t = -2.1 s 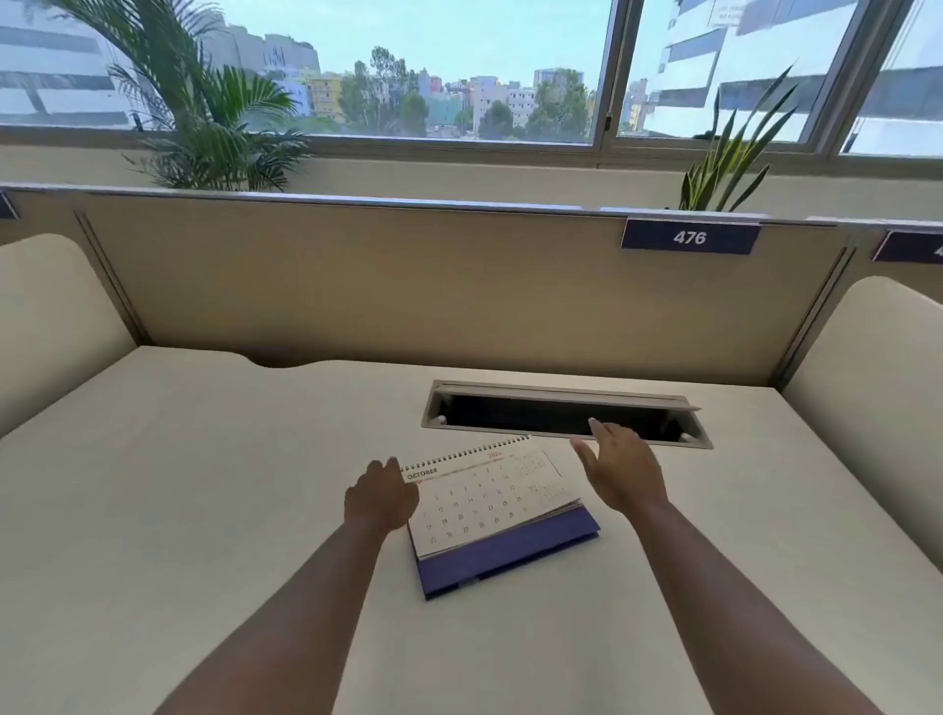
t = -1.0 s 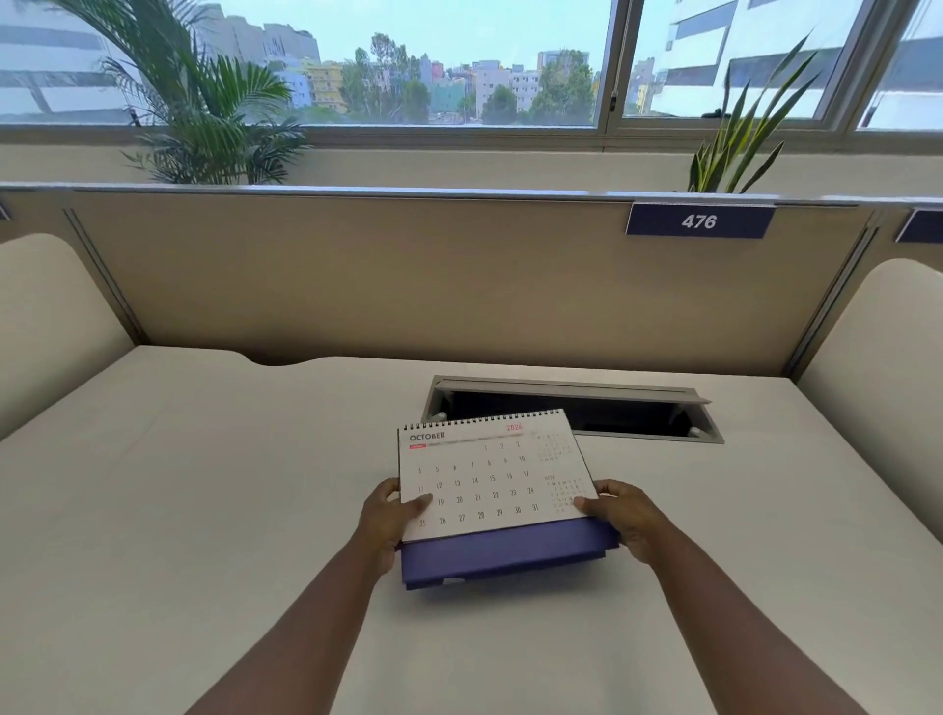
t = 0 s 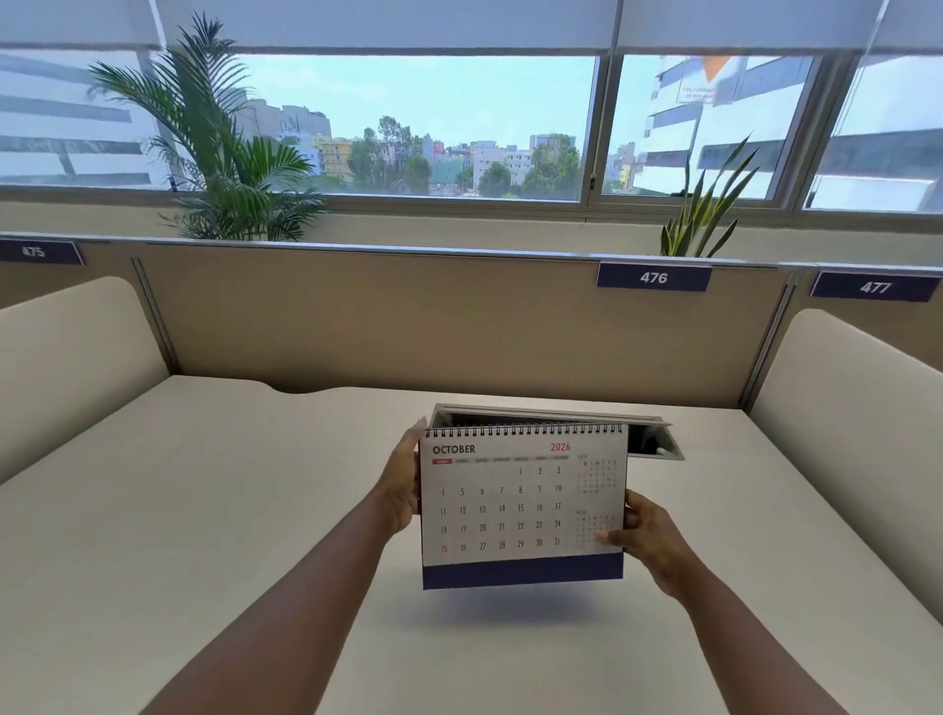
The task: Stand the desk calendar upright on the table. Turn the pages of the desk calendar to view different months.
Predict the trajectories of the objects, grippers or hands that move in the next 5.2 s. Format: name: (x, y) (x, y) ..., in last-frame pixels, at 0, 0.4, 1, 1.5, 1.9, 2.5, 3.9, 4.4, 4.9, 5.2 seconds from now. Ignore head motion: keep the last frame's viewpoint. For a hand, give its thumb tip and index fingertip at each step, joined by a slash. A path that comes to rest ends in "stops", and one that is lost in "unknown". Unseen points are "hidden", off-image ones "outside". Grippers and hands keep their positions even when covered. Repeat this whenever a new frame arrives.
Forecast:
spiral-bound desk calendar with blue base: (523, 506) (526, 515) (526, 529) (528, 530) (526, 532) (523, 527) (526, 528) (527, 530) (527, 531) (531, 537)
left hand: (419, 421)/(457, 460) (426, 452)/(451, 470) (431, 462)/(454, 482) (432, 462)/(453, 485) (416, 439)/(466, 496) (426, 432)/(467, 473) (444, 448)/(460, 483) stops
right hand: (599, 544)/(595, 501) (608, 550)/(607, 515) (598, 565)/(627, 556) (612, 558)/(626, 564) (661, 449)/(591, 495) (652, 407)/(576, 436) (605, 519)/(631, 530) (609, 521)/(624, 530) (610, 528)/(629, 531) (604, 518)/(610, 535)

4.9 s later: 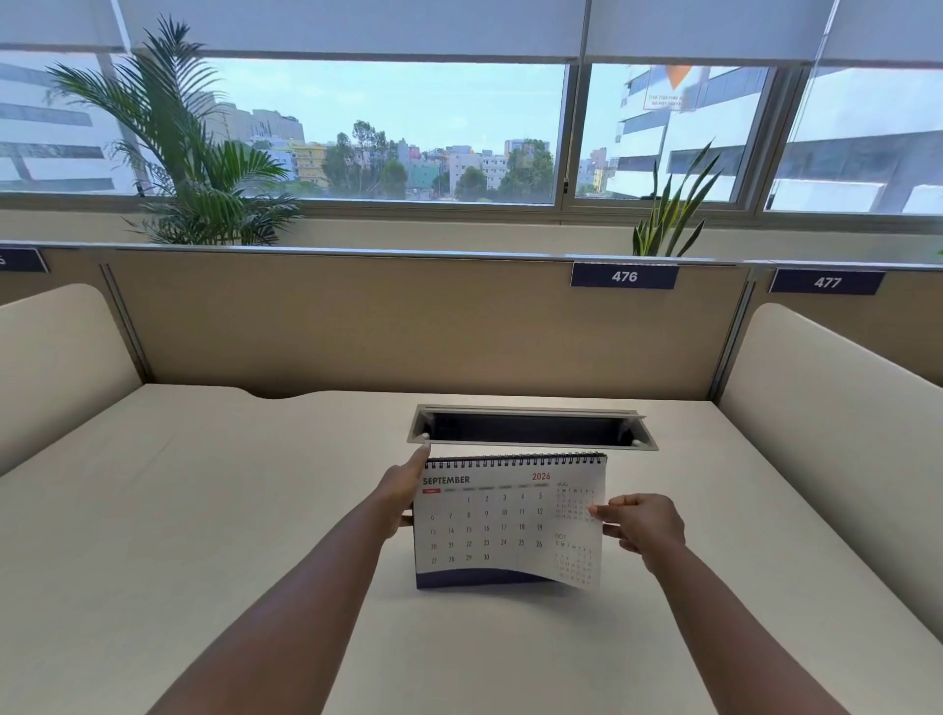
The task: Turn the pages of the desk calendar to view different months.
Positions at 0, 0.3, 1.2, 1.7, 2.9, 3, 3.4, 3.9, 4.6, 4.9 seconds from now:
left hand: (424, 446)/(443, 482) (426, 445)/(444, 483) (421, 443)/(447, 477) (421, 452)/(440, 480) (419, 450)/(439, 482) (422, 449)/(441, 483) (392, 433)/(445, 485) (394, 429)/(448, 485) (425, 449)/(442, 485) (424, 448)/(443, 484)
right hand: (587, 514)/(605, 516) (581, 504)/(587, 521) (627, 409)/(566, 427) (607, 492)/(608, 491) (589, 521)/(609, 522) (582, 516)/(592, 536) (633, 429)/(554, 467) (618, 407)/(545, 420) (614, 465)/(607, 475) (606, 509)/(600, 510)

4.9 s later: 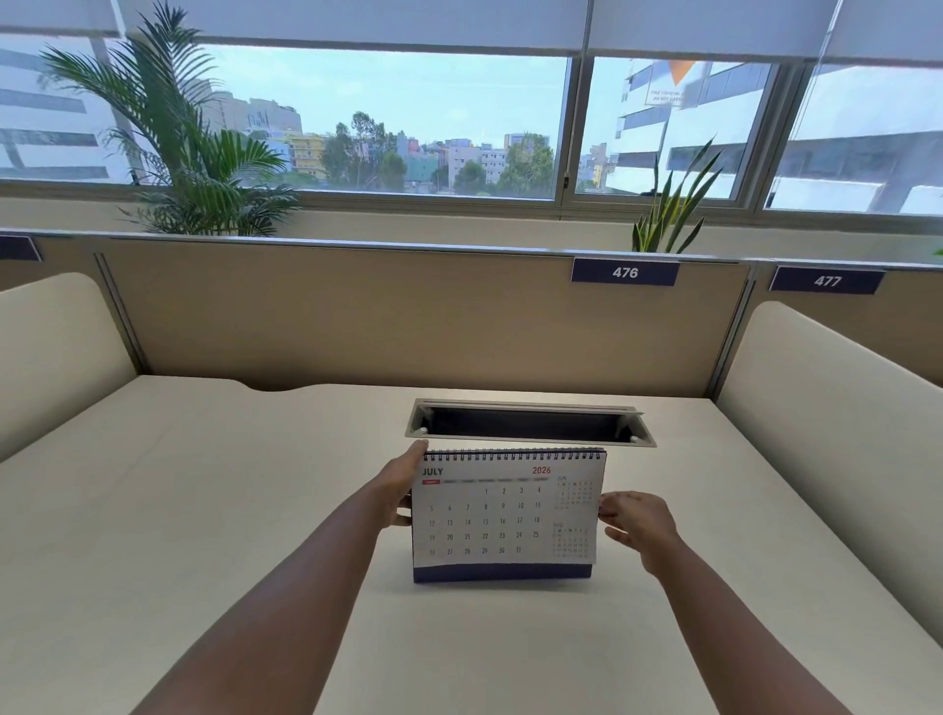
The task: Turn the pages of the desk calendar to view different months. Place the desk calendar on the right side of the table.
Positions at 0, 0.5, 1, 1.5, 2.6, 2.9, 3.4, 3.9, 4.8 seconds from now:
spiral-bound desk calendar with blue base: (507, 515) (506, 516) (508, 516) (505, 511) (506, 514) (521, 521) (602, 483) (612, 483) (611, 489)
left hand: (423, 443)/(442, 479) (423, 445)/(441, 480) (419, 436)/(443, 483) (397, 425)/(445, 480) (419, 438)/(446, 477) (433, 440)/(463, 472) (526, 407)/(544, 435) (535, 408)/(560, 445) (523, 414)/(536, 445)
right hand: (605, 505)/(599, 506) (590, 508)/(601, 514) (583, 504)/(583, 519) (645, 412)/(565, 430) (585, 495)/(596, 492) (580, 512)/(583, 505) (659, 490)/(659, 477) (655, 515)/(662, 507) (659, 520)/(677, 520)

